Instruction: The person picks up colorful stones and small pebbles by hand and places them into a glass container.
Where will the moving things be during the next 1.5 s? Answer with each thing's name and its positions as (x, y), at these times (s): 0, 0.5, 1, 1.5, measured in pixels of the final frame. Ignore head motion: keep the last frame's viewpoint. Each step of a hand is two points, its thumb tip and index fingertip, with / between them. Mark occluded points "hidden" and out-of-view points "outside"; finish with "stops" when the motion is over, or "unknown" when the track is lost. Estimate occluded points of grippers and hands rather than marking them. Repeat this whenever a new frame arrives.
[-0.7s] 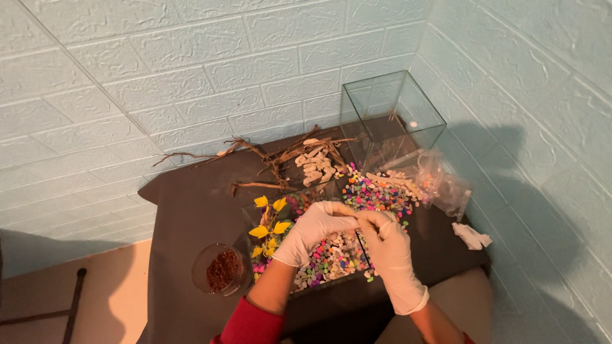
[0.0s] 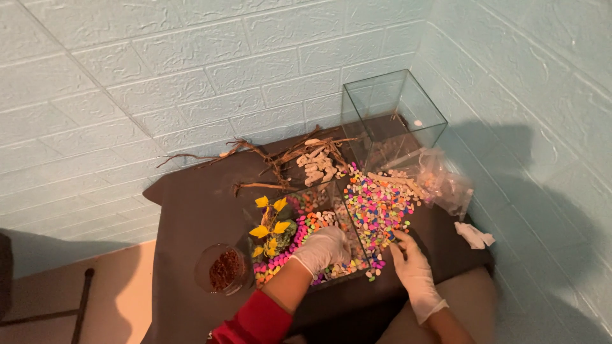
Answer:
left hand: (345, 260)/(340, 258) (352, 270)/(344, 251) (351, 270)/(336, 257) (346, 234)/(338, 240)
right hand: (394, 247)/(397, 234) (393, 249)/(396, 234) (394, 249)/(397, 234) (408, 234)/(408, 231)

